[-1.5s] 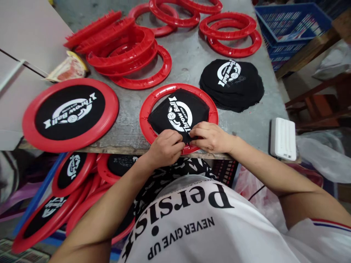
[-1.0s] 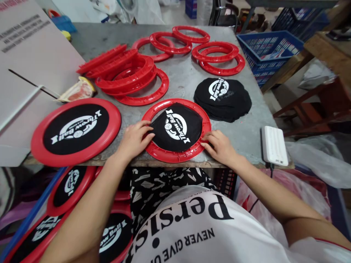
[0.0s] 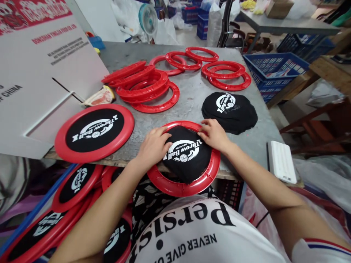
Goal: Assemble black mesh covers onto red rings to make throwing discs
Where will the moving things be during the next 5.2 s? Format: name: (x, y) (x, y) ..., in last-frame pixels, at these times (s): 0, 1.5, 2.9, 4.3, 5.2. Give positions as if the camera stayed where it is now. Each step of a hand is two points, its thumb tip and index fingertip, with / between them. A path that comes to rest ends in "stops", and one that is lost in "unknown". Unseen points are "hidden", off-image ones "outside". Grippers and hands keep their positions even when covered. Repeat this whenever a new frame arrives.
red ring with black mesh cover: (184, 158) (182, 171) (179, 169) (178, 172) (181, 175)
left hand: (171, 142)/(171, 136) (172, 146)/(171, 147) (162, 140)/(162, 143) (165, 141)/(167, 146) (168, 145)/(171, 149)
right hand: (199, 132)/(199, 132) (185, 142)/(183, 133) (182, 141)/(177, 134) (183, 138)/(184, 142) (188, 140)/(188, 141)

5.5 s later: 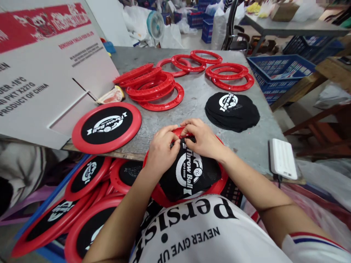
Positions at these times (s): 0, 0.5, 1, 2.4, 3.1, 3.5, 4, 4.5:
red ring with black mesh cover: (186, 166) (185, 166) (186, 165) (195, 163) (202, 161) stops
left hand: (177, 140)/(179, 143) (177, 137)/(180, 141) (178, 136)/(181, 139) (181, 136)/(183, 138) (183, 147)/(184, 145) (190, 150)/(191, 139) (192, 147)/(190, 144) (188, 137)/(186, 140)
right hand: (187, 139)/(183, 139) (185, 137)/(186, 140) (187, 135)/(188, 138) (191, 132)/(192, 136) (200, 131)/(199, 131) (202, 132)/(201, 132) (200, 132)/(200, 133) (199, 133)/(198, 131)

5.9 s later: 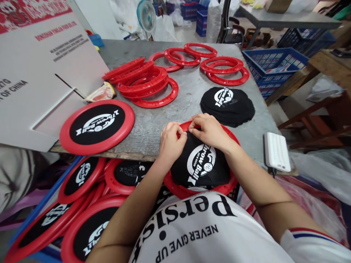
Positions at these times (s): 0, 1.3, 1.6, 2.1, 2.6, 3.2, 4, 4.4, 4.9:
red ring with black mesh cover: (201, 159) (201, 160) (202, 160) (203, 160) (203, 161) (205, 161) (186, 160) stops
left hand: (183, 133)/(183, 136) (186, 142)/(186, 138) (183, 136)/(183, 139) (180, 136)/(181, 138) (180, 135)/(180, 138) (183, 136)/(183, 138) (173, 134)/(179, 130) (184, 128)/(187, 127) (184, 128)/(185, 130)
right hand: (191, 129)/(191, 132) (191, 134)/(190, 134) (189, 133)/(191, 134) (189, 131)/(192, 134) (190, 130)/(192, 134) (194, 130)/(193, 132) (197, 134)/(191, 127) (190, 129)/(190, 129) (193, 128)/(194, 130)

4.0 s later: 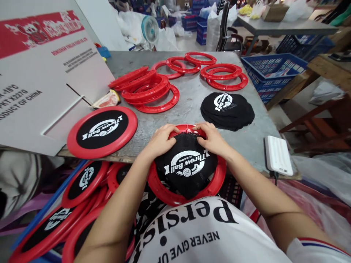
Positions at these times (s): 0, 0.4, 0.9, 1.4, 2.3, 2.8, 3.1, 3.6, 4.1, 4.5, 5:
red ring with black mesh cover: (186, 164) (187, 162) (188, 163) (188, 164) (188, 164) (188, 164) (188, 164) (188, 164) (190, 165) (193, 165) (195, 165)
left hand: (173, 138)/(180, 134) (185, 132)/(187, 131) (184, 132)/(185, 134) (179, 133)/(181, 135) (186, 133)/(186, 135) (186, 132)/(186, 135) (185, 132)/(186, 135) (183, 131)/(184, 135) (177, 138)/(179, 137) (182, 139)/(185, 136) (184, 140)/(188, 137)
right hand: (198, 138)/(191, 131) (190, 133)/(190, 133) (193, 132)/(194, 134) (191, 132)/(191, 135) (192, 131)/(190, 133) (193, 133)/(192, 133) (193, 132)/(193, 134) (193, 130)/(194, 134) (200, 130)/(194, 129) (191, 135)/(192, 135) (193, 135)/(194, 134)

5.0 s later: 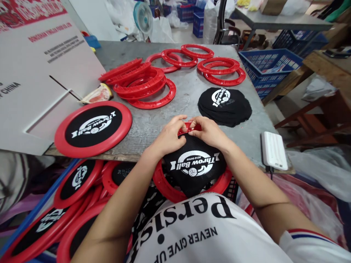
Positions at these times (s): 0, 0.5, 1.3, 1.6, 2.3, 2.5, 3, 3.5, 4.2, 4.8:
left hand: (182, 137)/(186, 133) (188, 135)/(188, 134) (184, 131)/(185, 133) (183, 129)/(185, 132) (185, 142)/(184, 134) (187, 142)/(185, 139) (185, 133)/(185, 137) (186, 133)/(185, 137) (186, 133)/(185, 137) (184, 130)/(182, 134)
right hand: (190, 132)/(192, 130) (191, 131)/(194, 132) (192, 129)/(193, 131) (192, 128)/(192, 131) (198, 128)/(196, 127) (199, 128)/(196, 128) (198, 127)/(196, 127) (194, 128)/(195, 130) stops

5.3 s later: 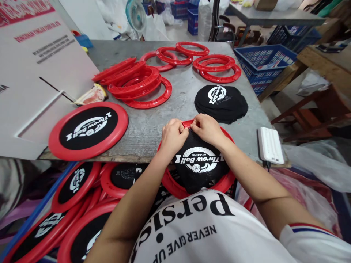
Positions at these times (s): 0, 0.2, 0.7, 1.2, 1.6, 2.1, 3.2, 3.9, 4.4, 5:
red ring with black mesh cover: (197, 159) (197, 158) (198, 158) (199, 158) (200, 159) (200, 159) (187, 157) (191, 158) stops
left hand: (184, 129)/(182, 134) (188, 135)/(183, 137) (184, 135)/(182, 139) (183, 133)/(182, 136) (181, 131)/(180, 135) (181, 132)/(180, 135) (173, 131)/(177, 127) (183, 131)/(183, 132) (182, 129)/(182, 132) (181, 129)/(182, 131)

